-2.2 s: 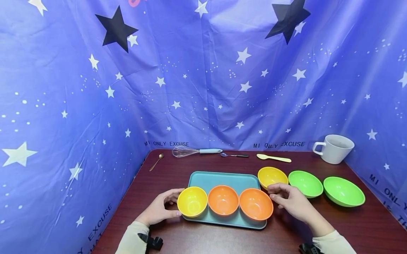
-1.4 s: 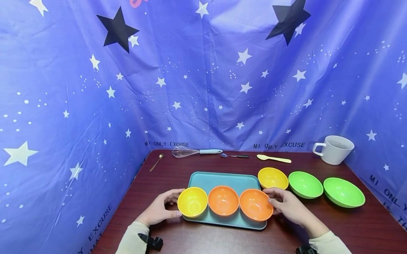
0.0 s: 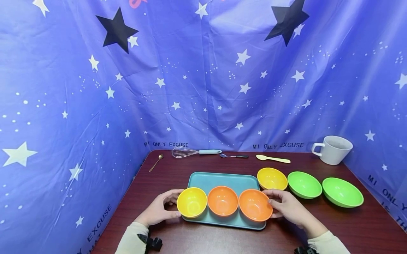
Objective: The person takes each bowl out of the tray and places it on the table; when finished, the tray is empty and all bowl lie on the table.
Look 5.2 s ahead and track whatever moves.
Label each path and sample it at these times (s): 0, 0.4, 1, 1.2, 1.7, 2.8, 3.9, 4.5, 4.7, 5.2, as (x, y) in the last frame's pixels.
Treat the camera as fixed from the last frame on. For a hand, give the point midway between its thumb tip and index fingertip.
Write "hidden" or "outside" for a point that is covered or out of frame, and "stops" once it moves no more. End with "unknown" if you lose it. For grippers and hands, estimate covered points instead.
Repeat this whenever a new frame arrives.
orange bowl: (256, 205) (256, 204) (261, 201) (265, 200) (275, 204) (279, 207) stops
right hand: (268, 199) (269, 198) (274, 195) (278, 194) (288, 198) (292, 201) (290, 194) (260, 185) (251, 188) (239, 192)

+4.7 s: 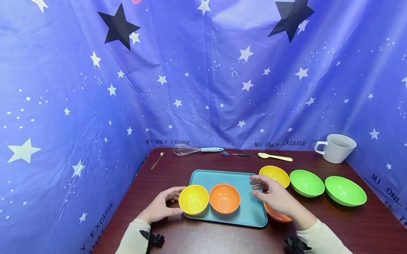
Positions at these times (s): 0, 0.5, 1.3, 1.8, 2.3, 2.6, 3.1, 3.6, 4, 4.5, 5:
orange bowl: (225, 199) (225, 199) (225, 199) (225, 199) (227, 197) (230, 194) (247, 194) (270, 193) (290, 195) (312, 202) (324, 208)
right hand: (253, 186) (241, 190) (235, 193) (235, 194) (237, 191) (242, 188) (258, 187) (283, 188) (304, 191) (330, 200) (340, 207)

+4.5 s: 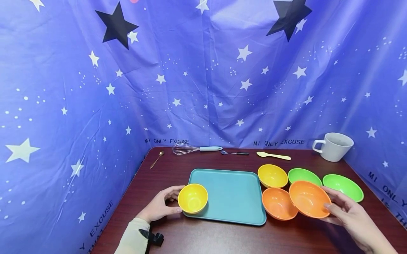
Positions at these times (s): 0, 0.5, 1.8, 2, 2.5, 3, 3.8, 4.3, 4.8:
orange bowl: (310, 200) (321, 206) (319, 212) stops
right hand: (327, 197) (337, 205) (335, 211) (335, 211) (336, 210) (339, 203) (310, 187) (277, 181) (243, 181)

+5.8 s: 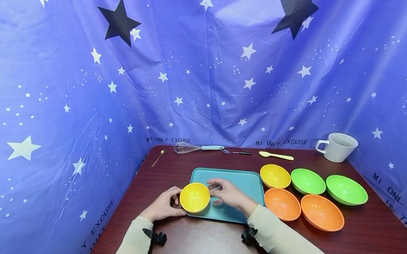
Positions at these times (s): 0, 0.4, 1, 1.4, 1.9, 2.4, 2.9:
yellow bowl: (195, 198) (195, 198) (197, 196) (205, 192) (223, 190) (248, 187) (279, 186)
right hand: (210, 189) (207, 190) (210, 189) (217, 184) (236, 182) (263, 180) (295, 180)

